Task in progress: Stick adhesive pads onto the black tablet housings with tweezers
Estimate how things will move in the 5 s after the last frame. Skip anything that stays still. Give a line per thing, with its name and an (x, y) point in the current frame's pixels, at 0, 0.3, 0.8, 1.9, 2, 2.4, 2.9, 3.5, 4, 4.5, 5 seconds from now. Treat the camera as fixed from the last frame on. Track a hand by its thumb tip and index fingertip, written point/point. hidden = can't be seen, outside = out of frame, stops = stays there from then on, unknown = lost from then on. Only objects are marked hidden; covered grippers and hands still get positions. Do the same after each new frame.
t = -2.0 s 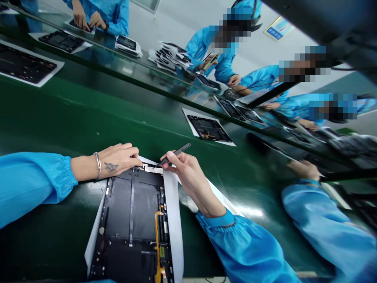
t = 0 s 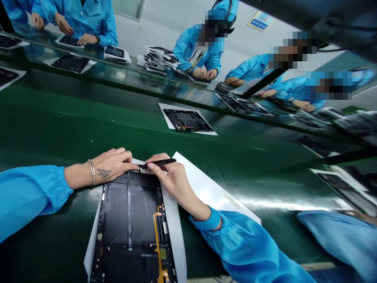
black tweezers: (159, 163) (161, 164) (174, 159) (173, 195) (173, 193) (180, 186) (175, 186) (177, 162) (147, 169) (144, 173) (164, 183)
left hand: (128, 168)/(136, 169) (127, 168)/(136, 169) (130, 168)/(135, 170) (132, 169)/(139, 172) (133, 169)/(140, 172) (133, 169)/(140, 172) (133, 169)/(140, 172) (137, 172)/(148, 170) (126, 168)/(137, 172) stops
right hand: (147, 162)/(144, 167) (148, 164)/(144, 168) (159, 160)/(156, 166) (162, 186)/(155, 184) (161, 186)/(155, 183) (165, 182)/(159, 180) (162, 183)/(155, 181) (166, 161)/(161, 163) (148, 171)/(145, 174) (153, 171)/(151, 174) (167, 179)/(151, 178)

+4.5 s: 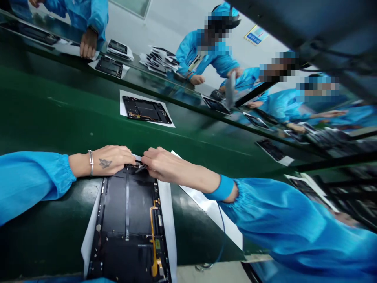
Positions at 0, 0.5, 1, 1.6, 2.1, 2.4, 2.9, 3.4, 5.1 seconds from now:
black tweezers: (141, 168) (160, 179) (157, 176) (147, 166) (151, 170) (152, 176) (153, 177) (151, 172) (230, 129)
black tablet housing on white sheet: (130, 224) (129, 223) (130, 223) (130, 224) (129, 224) (128, 221) (130, 219) (129, 220) (172, 94)
black tablet housing on white sheet: (147, 110) (147, 110) (147, 110) (147, 110) (147, 110) (147, 110) (147, 110) (147, 110) (90, 88)
left hand: (125, 163)/(135, 168) (125, 162)/(134, 168) (125, 162)/(135, 168) (126, 161)/(134, 168) (126, 162)/(135, 167) (128, 162)/(137, 167) (131, 159)/(139, 166) (132, 158)/(135, 160) (70, 63)/(60, 61)
right hand: (150, 166)/(147, 170) (163, 175)/(148, 173) (154, 173)/(142, 173) (146, 165)/(141, 170) (150, 166)/(140, 168) (152, 171)/(141, 174) (155, 172)/(141, 174) (153, 167)/(139, 168) (228, 123)/(207, 120)

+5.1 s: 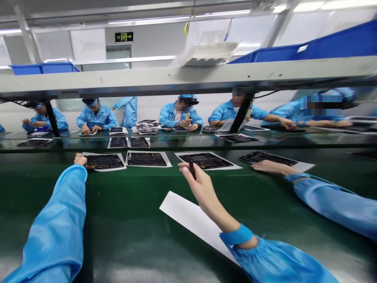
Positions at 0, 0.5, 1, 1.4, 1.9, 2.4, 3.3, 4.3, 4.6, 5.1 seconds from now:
black tweezers: (192, 169) (248, 170) (287, 222) (286, 225) (285, 224) (286, 213) (147, 196) stops
black tablet housing on white sheet: (103, 162) (109, 187) (122, 249) (139, 266) (139, 266) (139, 266) (133, 280) (134, 279) (134, 279) outside
white adhesive pad: hidden hidden (254, 230) (254, 230) (257, 231) (255, 214) (140, 214) stops
right hand: (183, 166)/(178, 166) (246, 164)/(222, 167) (272, 213)/(269, 221) (271, 217)/(269, 226) (268, 214)/(271, 227) (280, 204)/(283, 218) (140, 193)/(149, 205) stops

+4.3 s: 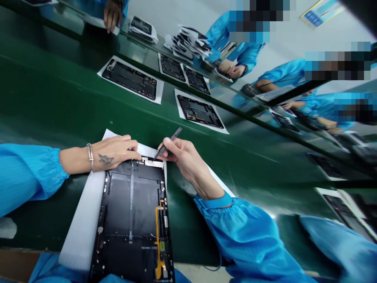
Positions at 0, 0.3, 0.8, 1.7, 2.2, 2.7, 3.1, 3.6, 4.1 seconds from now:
black tweezers: (168, 143) (168, 143) (167, 143) (176, 142) (169, 150) (171, 144) (175, 146) (171, 145) (171, 145)
right hand: (162, 138)/(163, 152) (162, 138)/(163, 151) (162, 139)/(161, 150) (168, 137)/(163, 149) (160, 147)/(154, 155) (162, 142)/(157, 150) (171, 141)/(167, 154) (164, 141)/(164, 154) (164, 141)/(164, 155)

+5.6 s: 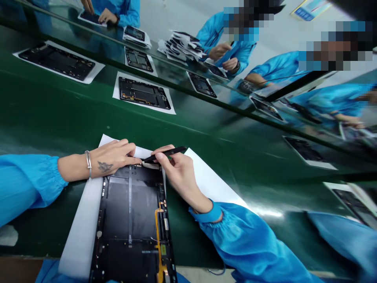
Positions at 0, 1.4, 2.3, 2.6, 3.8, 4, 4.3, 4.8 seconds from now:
black tweezers: (165, 154) (175, 183) (186, 157) (189, 155) (157, 163) (168, 179) (164, 180) (158, 165)
left hand: (125, 159)/(141, 162) (129, 160)/(141, 164) (128, 160)/(143, 164) (129, 161)/(141, 163) (124, 164)/(133, 166) (124, 165)/(133, 167) (124, 164)/(132, 166) (127, 161)/(134, 164)
right hand: (155, 152)/(150, 160) (161, 180)/(153, 176) (177, 153)/(170, 158) (181, 152)/(173, 156) (161, 165)/(158, 170) (169, 172)/(154, 170) (162, 175)/(145, 169) (155, 164)/(148, 168)

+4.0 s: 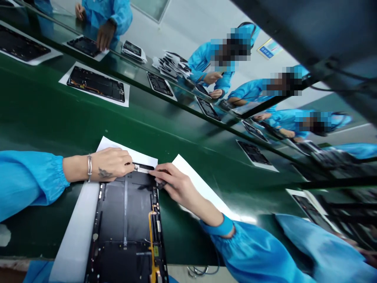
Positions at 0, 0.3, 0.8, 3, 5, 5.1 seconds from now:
black tweezers: (160, 184) (157, 184) (151, 170) (207, 179) (199, 208) (173, 182)
black tablet housing on white sheet: (127, 226) (129, 226) (126, 234) (207, 109) stops
black tablet housing on white sheet: (97, 83) (97, 83) (97, 83) (68, 69) (175, 239) (175, 239)
left hand: (120, 169)/(128, 172) (119, 168)/(127, 170) (123, 166)/(129, 169) (36, 40)/(34, 51) unknown
right hand: (161, 177)/(147, 174) (155, 180)/(139, 174) (149, 169)/(142, 172) (196, 177)/(191, 171) (183, 205)/(180, 197) (176, 187)/(169, 187)

